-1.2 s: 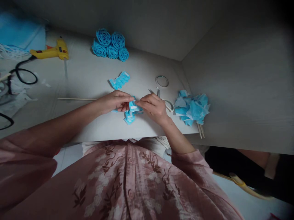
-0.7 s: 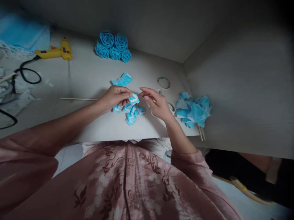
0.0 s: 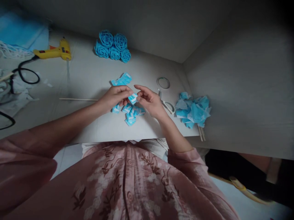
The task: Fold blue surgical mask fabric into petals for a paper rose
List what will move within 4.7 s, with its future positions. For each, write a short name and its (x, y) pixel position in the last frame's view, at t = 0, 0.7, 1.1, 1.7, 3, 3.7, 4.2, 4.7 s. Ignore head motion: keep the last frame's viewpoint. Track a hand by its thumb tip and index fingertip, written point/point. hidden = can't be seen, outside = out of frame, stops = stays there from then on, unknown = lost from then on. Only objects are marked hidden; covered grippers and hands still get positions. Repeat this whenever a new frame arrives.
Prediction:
folded blue mask fabric petal: (133, 98) (131, 86) (134, 94) (135, 94) (134, 91) (137, 90) (132, 93) (135, 88)
left hand: (132, 93)/(131, 96) (133, 91)/(128, 93) (133, 99)/(127, 100) (132, 99)/(127, 101) (132, 93)/(129, 98) (133, 97)/(130, 98) (132, 92)/(128, 92) (129, 85)/(127, 85)
right hand: (135, 97)/(132, 87) (132, 85)/(129, 76) (132, 91)/(131, 80) (134, 89)/(131, 80) (134, 91)/(133, 78) (140, 86)/(137, 79) (137, 88)/(132, 81) (138, 92)/(138, 94)

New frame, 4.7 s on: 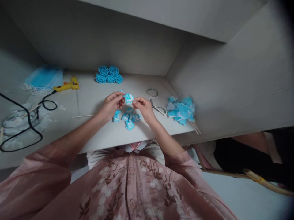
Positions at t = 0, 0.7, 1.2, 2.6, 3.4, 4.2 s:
folded blue mask fabric petal: (129, 98) (129, 101) (129, 103) (130, 106) (133, 103) (130, 99)
left hand: (124, 97)/(122, 98) (128, 102)/(129, 104) (127, 103)/(129, 106) (133, 101)/(130, 102) (134, 97)/(131, 99) (127, 98)/(127, 100)

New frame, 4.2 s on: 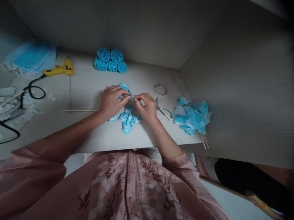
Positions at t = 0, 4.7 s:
folded blue mask fabric petal: (131, 97) (132, 111)
left hand: (127, 95)/(128, 97) (135, 113)/(134, 114)
right hand: (135, 98)/(132, 100) (140, 163)/(135, 160)

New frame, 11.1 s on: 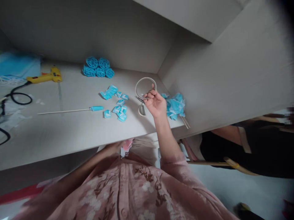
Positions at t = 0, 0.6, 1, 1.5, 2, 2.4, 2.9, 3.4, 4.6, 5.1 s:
white tape roll: (146, 89) (136, 80) (129, 81) (118, 83) (119, 84) (120, 87) (114, 87) (114, 88) (118, 90) (121, 90)
white-handled scissors: (144, 104) (144, 104) (144, 104) (145, 103) (145, 103) (150, 100) (139, 107) (138, 107) (144, 111) (143, 111)
small white tape piece: hidden hidden hidden hidden hidden (141, 84) (122, 89) (125, 90) hidden (136, 89)
left hand: (131, 154)/(136, 152) (127, 95)/(129, 91) (126, 85)/(122, 88) (116, 87)/(117, 85) (117, 87)/(117, 89) (114, 85)/(116, 91) (121, 92)/(118, 93) (120, 96)/(116, 96) (124, 97)/(117, 99) (123, 96)/(122, 93)
right hand: (154, 90)/(154, 86) (144, 85)/(147, 74) (142, 88)/(140, 85) (144, 109)/(146, 102) (146, 106)/(148, 101) (152, 100)/(148, 101) (142, 110)/(134, 109) (140, 112)/(138, 108) (141, 107)/(140, 104) (137, 87)/(138, 92)

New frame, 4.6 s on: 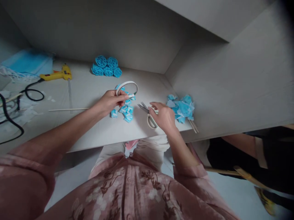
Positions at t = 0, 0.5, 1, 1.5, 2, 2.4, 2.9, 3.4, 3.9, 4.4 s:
white tape roll: (127, 90) (129, 91) (128, 90) (128, 90) (125, 83) (129, 87) (131, 88) (130, 91) (132, 90) (132, 93)
white-handled scissors: (150, 112) (149, 112) (149, 112) (149, 112) (150, 113) (148, 111) (147, 108) (146, 111) (143, 111) (139, 113)
small white tape piece: hidden (145, 90) (149, 99) (151, 97) (148, 99) stops
left hand: (132, 97)/(125, 99) (131, 96)/(130, 94) (129, 97)/(129, 93) (129, 97)/(129, 92) (126, 93)/(129, 88) (127, 92)/(130, 91) (128, 89)/(130, 94) (128, 96)/(130, 93) (128, 90)/(129, 96) (125, 84)/(131, 97)
right hand: (148, 108)/(147, 105) (146, 88)/(146, 93) (148, 100)/(149, 101) (148, 100)/(150, 95) (157, 113)/(156, 106) (150, 120)/(151, 110) (149, 111)/(137, 109) (149, 112)/(137, 112) (145, 113)/(136, 114) (143, 114)/(133, 117)

